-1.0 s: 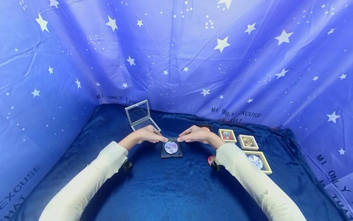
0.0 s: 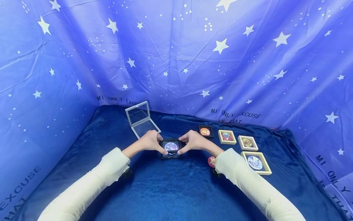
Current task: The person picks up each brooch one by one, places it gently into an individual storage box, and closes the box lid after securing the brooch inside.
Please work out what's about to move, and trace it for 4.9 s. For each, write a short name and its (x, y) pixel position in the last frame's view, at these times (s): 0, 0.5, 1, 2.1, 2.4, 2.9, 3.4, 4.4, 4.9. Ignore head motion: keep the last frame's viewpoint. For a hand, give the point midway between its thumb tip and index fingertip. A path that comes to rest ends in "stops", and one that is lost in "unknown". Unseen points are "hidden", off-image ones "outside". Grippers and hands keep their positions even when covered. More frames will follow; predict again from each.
black display box with purple brooch: (172, 149) (171, 149) (171, 149) (171, 149) (171, 149) (171, 148) (171, 148) (171, 148) (181, 146)
left hand: (169, 148) (169, 150) (170, 151) (170, 152) (170, 145) (148, 112) (130, 106) (132, 108) (133, 108)
right hand: (183, 147) (182, 149) (182, 149) (182, 150) (182, 146) (184, 146) (183, 147) (184, 148) (194, 145)

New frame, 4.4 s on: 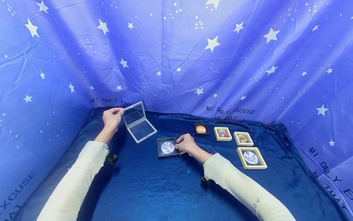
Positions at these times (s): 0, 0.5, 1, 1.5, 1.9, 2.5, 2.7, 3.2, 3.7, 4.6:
black display box with purple brooch: (168, 147) (177, 145) (195, 135) (188, 127) (181, 126) stops
gray display box: (138, 122) (140, 123) (149, 128) (154, 135) (157, 140) (162, 144) (165, 147) (170, 151) (172, 150) (174, 147)
left hand: (126, 109) (128, 108) (138, 112) (145, 116) (149, 120) (155, 124) (159, 127) (165, 130) (167, 129) (168, 128)
right hand: (180, 147) (190, 143) (207, 135) (201, 127) (194, 125) (194, 124) (193, 126) (194, 127) (193, 128) (205, 124)

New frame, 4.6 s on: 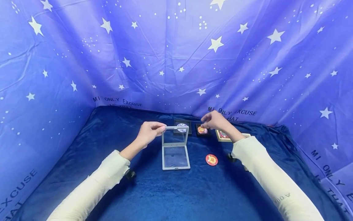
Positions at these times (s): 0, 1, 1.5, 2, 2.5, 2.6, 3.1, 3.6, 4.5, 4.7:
round red and gold brooch: (212, 160) (211, 159) (211, 159) (211, 160) (192, 148) (188, 148) (180, 151) (178, 153) stops
right hand: (206, 125) (215, 162) (215, 163) (215, 162) (195, 151) (191, 151) (182, 154) (181, 156) stops

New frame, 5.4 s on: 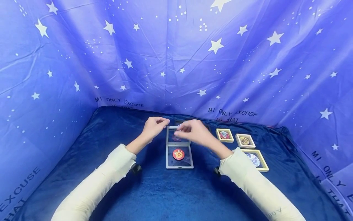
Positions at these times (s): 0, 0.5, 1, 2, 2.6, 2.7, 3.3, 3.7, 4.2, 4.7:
gray display box: (179, 147) (179, 147) (179, 147) (179, 147) (179, 148) (179, 149) (179, 154) stops
left hand: (173, 121) (172, 127) (174, 131) (173, 135) (173, 137) (173, 137) (174, 144) (174, 146) (175, 151) (174, 159)
right hand: (180, 134) (194, 124) (194, 131) (194, 135) (195, 136) (195, 136) (194, 143) (194, 146) (193, 151) (192, 155)

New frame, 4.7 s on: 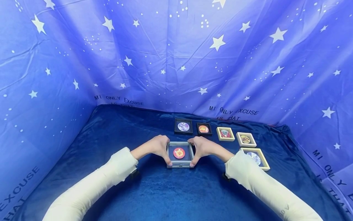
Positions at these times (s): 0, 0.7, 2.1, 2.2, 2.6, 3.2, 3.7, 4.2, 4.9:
gray display box: (180, 154) (180, 155) (180, 155) (179, 154) (179, 155) (180, 155) (179, 154) (176, 152) (162, 131)
round red and gold brooch: (179, 153) (179, 153) (179, 153) (179, 153) (179, 153) (179, 153) (179, 153) (175, 151) (161, 130)
left hand: (175, 158) (176, 157) (176, 157) (176, 156) (175, 148) (172, 155) (173, 156) (168, 154) (155, 131)
right hand: (193, 153) (193, 155) (193, 155) (193, 155) (193, 155) (193, 155) (193, 155) (190, 151) (197, 133)

